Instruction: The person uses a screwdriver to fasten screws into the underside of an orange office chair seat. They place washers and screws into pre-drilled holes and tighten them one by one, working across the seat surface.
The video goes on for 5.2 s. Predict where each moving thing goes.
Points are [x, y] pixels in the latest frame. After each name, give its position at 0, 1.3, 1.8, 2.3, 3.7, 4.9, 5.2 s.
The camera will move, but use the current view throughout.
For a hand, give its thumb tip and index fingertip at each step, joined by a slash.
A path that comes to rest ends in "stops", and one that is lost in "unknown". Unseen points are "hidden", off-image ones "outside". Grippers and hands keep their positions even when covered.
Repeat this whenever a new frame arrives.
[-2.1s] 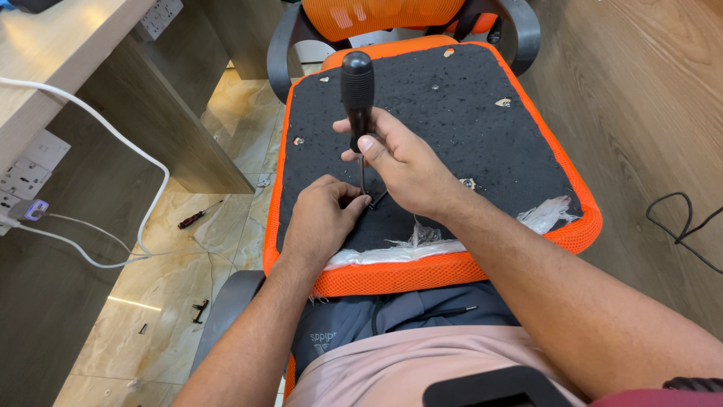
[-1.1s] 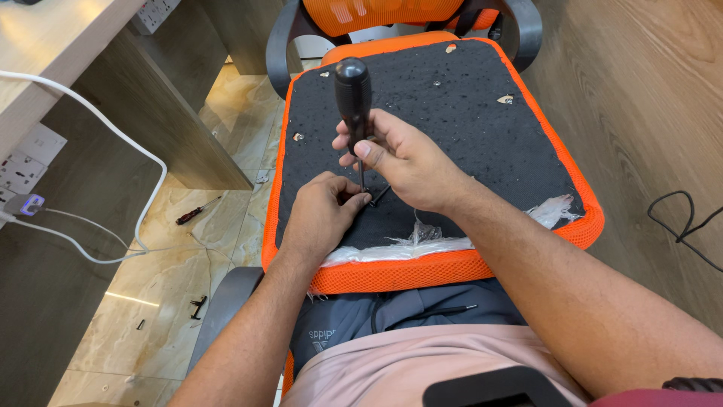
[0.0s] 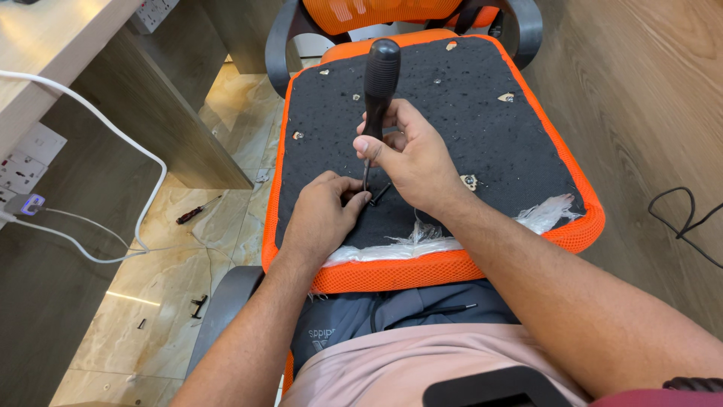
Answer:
black-handled screwdriver: [376, 109] [554, 78] [531, 84] [533, 81] [505, 82] [494, 85] [508, 83]
orange chair seat with black underside: [435, 153] [406, 152] stops
black screw: [382, 193] [450, 161] [470, 173] [469, 172] [463, 172] stops
left hand: [367, 197]/[363, 188] [444, 189]/[436, 164] [465, 180]/[467, 171] [465, 182]/[464, 171] [465, 176]/[457, 172] stops
right hand: [361, 144]/[367, 122] [534, 85]/[547, 72] [513, 90]/[521, 80] [514, 90]/[525, 73] [507, 94]/[494, 64] [473, 104]/[491, 79] [491, 99]/[493, 71]

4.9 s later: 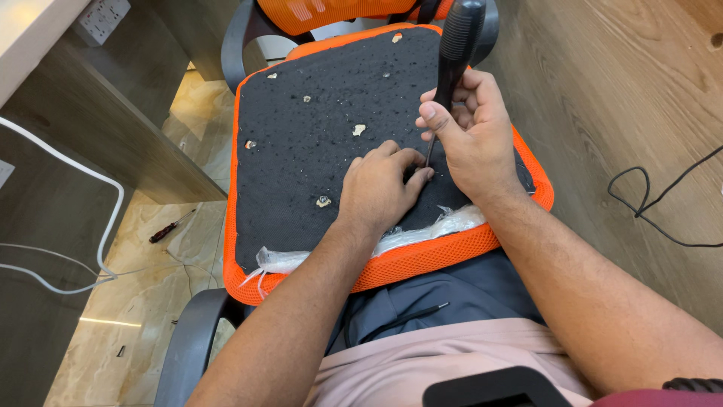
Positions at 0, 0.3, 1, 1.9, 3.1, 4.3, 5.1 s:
left hand: [431, 174]/[421, 170] [430, 173]/[422, 171] [427, 172]/[422, 169] [419, 166]/[420, 163] [431, 174]/[419, 171] stops
right hand: [427, 105]/[443, 79] [444, 100]/[444, 72] [433, 107]/[440, 86] [433, 107]/[441, 82] [426, 109]/[440, 88] [424, 108]/[436, 86] [451, 100]/[439, 71]

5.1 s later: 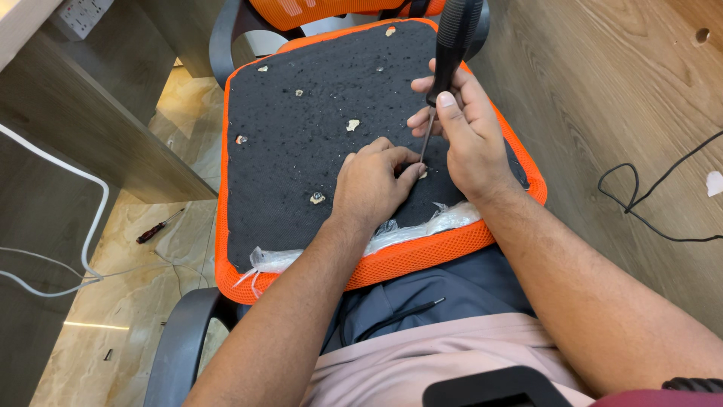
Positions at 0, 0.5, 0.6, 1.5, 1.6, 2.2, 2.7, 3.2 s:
right hand: [446, 97]/[434, 67] [429, 104]/[439, 76] [441, 98]/[436, 72] [432, 101]/[428, 79] [417, 112]/[431, 87] [422, 104]/[425, 87] [428, 103]/[440, 88] [443, 97]/[435, 82]

